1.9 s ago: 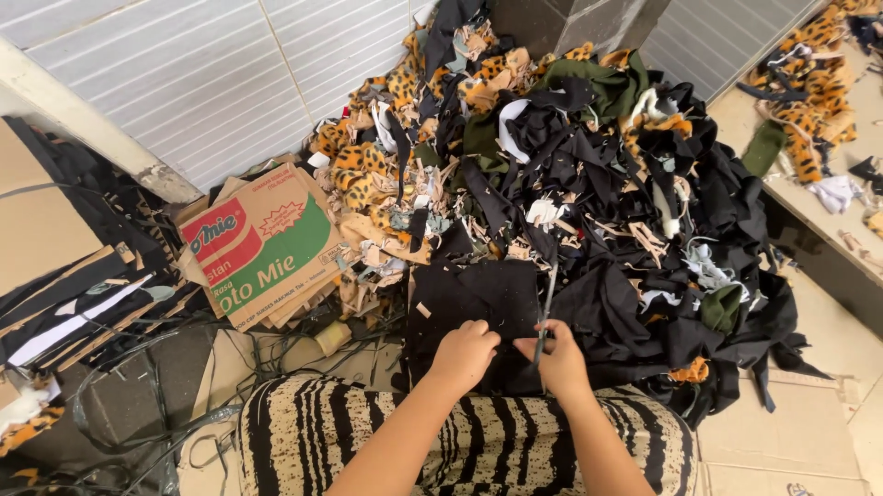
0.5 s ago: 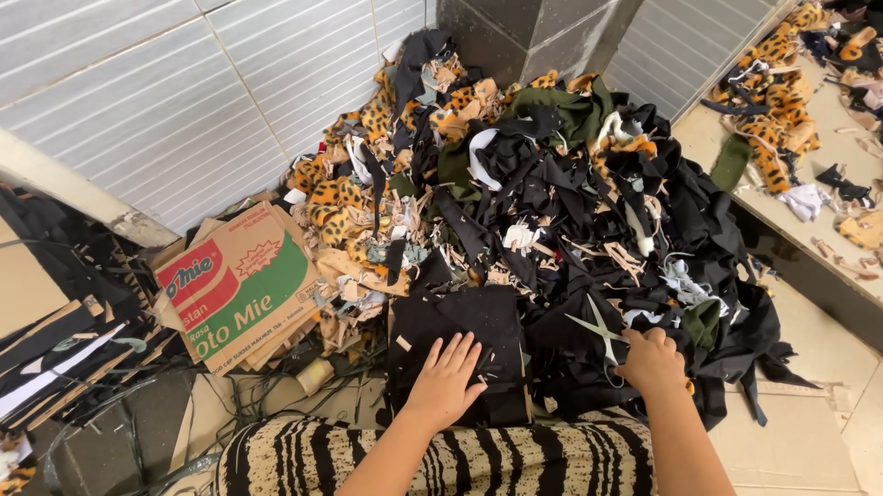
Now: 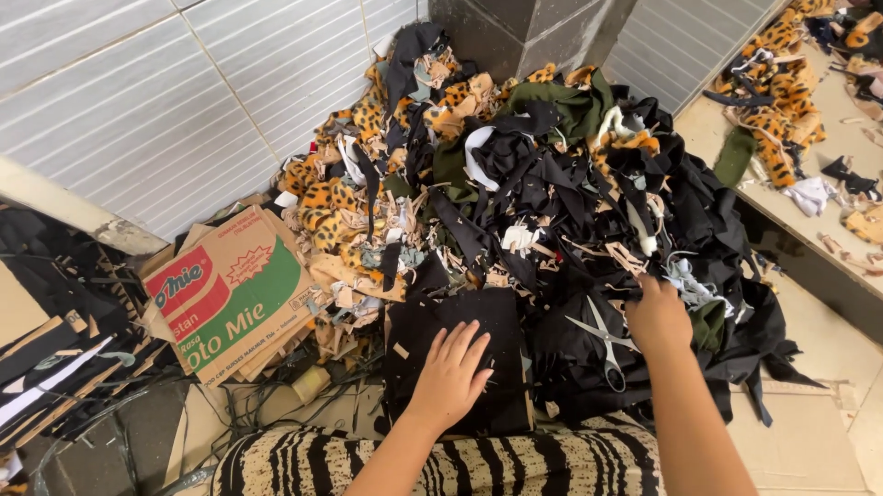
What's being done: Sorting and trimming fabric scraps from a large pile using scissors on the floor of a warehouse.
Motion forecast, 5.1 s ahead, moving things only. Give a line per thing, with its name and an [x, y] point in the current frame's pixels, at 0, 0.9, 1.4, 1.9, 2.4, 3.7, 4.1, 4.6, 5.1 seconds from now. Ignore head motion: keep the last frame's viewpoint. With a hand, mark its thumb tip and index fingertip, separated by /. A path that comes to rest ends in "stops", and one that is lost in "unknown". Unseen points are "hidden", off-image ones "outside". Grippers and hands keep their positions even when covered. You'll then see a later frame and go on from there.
tangled bunch of tan fabric strips: hidden [398, 228] [395, 231] [410, 158] [434, 309] [445, 374] [436, 354] [440, 355] [431, 349]
left hand: [490, 369]/[488, 337] [399, 293]/[384, 272] [403, 300]/[387, 278] [387, 278]/[382, 263] [381, 297]/[386, 289] [404, 333]/[406, 325] [384, 339]/[392, 329] [414, 350]/[413, 346] [456, 390]/[454, 375]
right hand: [634, 302]/[640, 278] [419, 240]/[412, 237] [416, 244]/[415, 230] [423, 156]/[422, 139] [446, 322]/[433, 289] [462, 359]/[447, 350] [434, 321]/[432, 298] [452, 318]/[450, 308] [476, 347]/[481, 344]

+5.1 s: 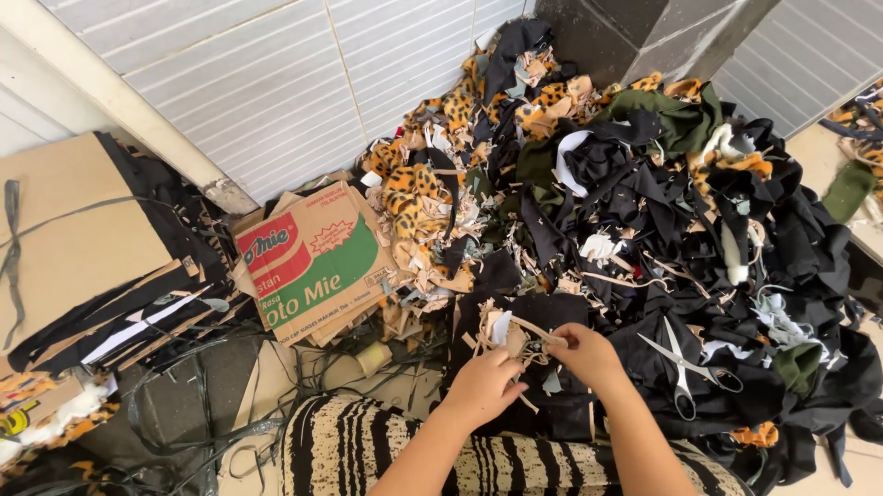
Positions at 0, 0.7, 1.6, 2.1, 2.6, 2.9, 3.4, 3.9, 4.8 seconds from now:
thin grey fabric strip: hidden hidden hidden [647, 264] [598, 309] [588, 323] [537, 365] [556, 388] [556, 388]
small black fabric piece: hidden hidden hidden hidden hidden hidden hidden [570, 255] [591, 289]
left hand: [524, 387]/[522, 371] [508, 358]/[514, 347] [555, 378]/[541, 330] [555, 379]/[541, 329] [578, 367]/[547, 297] [568, 340]/[577, 323] [519, 355]/[531, 339] [538, 373]/[539, 339] [553, 343]/[563, 346]
right hand: [547, 347]/[552, 345] [516, 378]/[500, 373] [557, 286]/[576, 281] [658, 235]/[661, 234] [619, 309]/[625, 302] [624, 315]/[631, 311] [546, 370]/[533, 359] [561, 243]/[568, 233] [611, 295]/[626, 266]

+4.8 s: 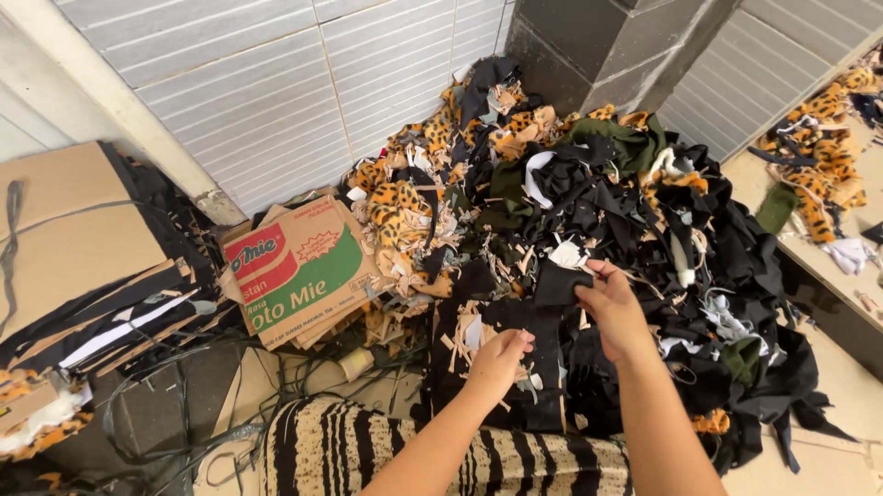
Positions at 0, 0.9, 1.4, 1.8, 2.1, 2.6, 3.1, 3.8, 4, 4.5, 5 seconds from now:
tangled bunch of tan fabric strips: [477, 344] [484, 362] [489, 358] [489, 358] [489, 358] [493, 365] [489, 357] [491, 334] stops
small black fabric piece: [559, 285] [533, 335] [533, 333] [542, 348] [547, 394] [534, 369] [533, 331] [530, 323] stops
white fabric scrap: [567, 255] [567, 255] [567, 255] [567, 255] [567, 255] [567, 255] [567, 255] [567, 255] [567, 255] [557, 258] [522, 259]
left hand: [526, 333]/[536, 339] [506, 387]/[502, 368] [525, 351]/[515, 354] [531, 373]/[520, 382] [543, 385]/[538, 387] [490, 362]/[484, 347] [495, 391]/[499, 377] [509, 378]/[500, 342] [511, 370]/[499, 342] [512, 326]/[511, 313] [511, 306]/[510, 292]
right hand: [576, 289]/[588, 264] [548, 340]/[552, 322] [566, 363]/[560, 332] [573, 364]/[560, 343] [542, 395]/[520, 373] [537, 374]/[541, 361] [539, 349]/[552, 339] [545, 376]/[536, 333] [555, 353]/[535, 334] [574, 256]/[572, 259] [530, 265]/[532, 264]

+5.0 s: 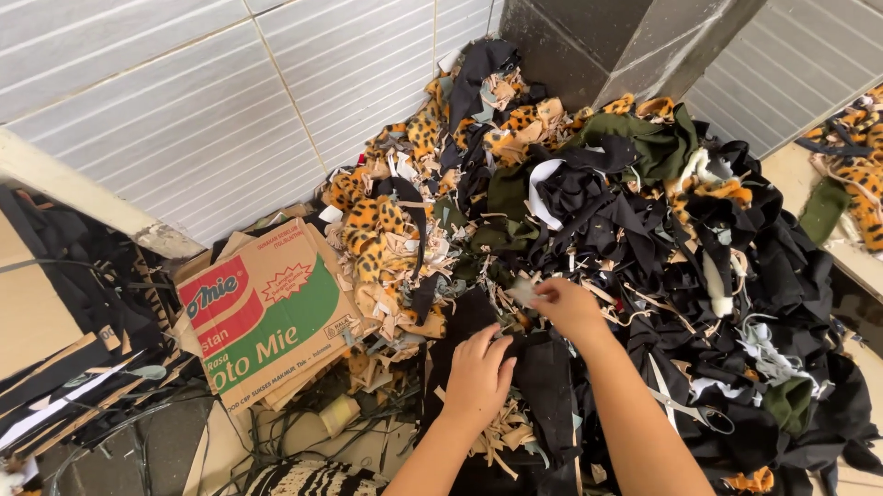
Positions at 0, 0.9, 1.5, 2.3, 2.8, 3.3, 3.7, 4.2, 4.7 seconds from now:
white fabric scrap: [524, 291] [424, 303] stops
larger black fabric piece: hidden [594, 276] [580, 297] [489, 416] [500, 413] [478, 436] [473, 428] [458, 416] [465, 413]
small bundle of tan fabric strips: hidden hidden [596, 345] [521, 416] [549, 422] [587, 414] [527, 459] [512, 456] [512, 456]
left hand: [512, 358]/[511, 339] [514, 363]/[512, 348] [599, 392]/[532, 301] [480, 399]/[472, 393] [512, 429]/[513, 415] [473, 415]/[442, 381] [458, 417]/[427, 377] [439, 404]/[410, 374] [452, 398]/[423, 369]
right hand: [533, 301]/[536, 296] [628, 264]/[618, 257] [643, 299]/[649, 278] [521, 395]/[535, 375] [512, 406]/[528, 379] [567, 417]/[578, 387] [510, 430]/[539, 369] [516, 423]/[537, 387] [551, 379]/[550, 352]

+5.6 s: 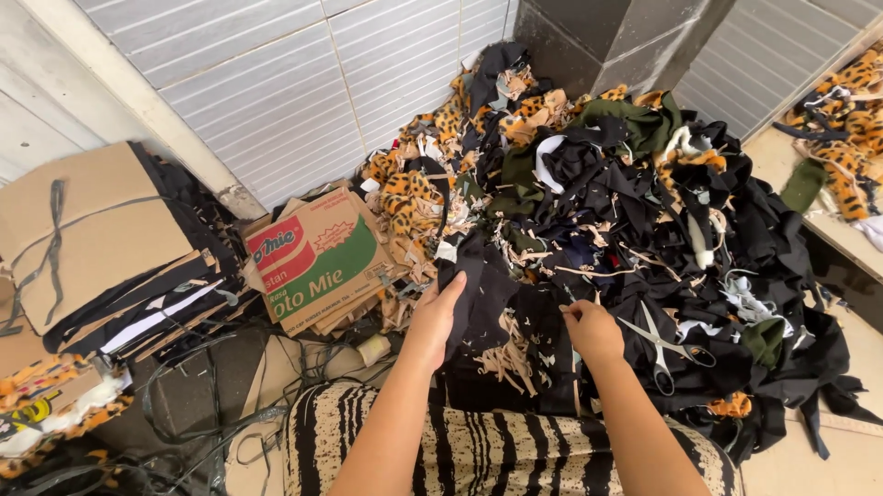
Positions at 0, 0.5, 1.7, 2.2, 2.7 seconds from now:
larger black fabric piece: [479, 296] [476, 299] [462, 293] [476, 286] [522, 333]
left hand: [468, 276]/[448, 275] [466, 278]/[447, 277] [448, 272]/[428, 271] [461, 270]/[444, 273] [526, 324]/[523, 316]
right hand: [564, 318]/[566, 315] [523, 331]/[538, 329] [549, 293]/[558, 297] [504, 318]/[504, 306] [555, 288]/[521, 311]

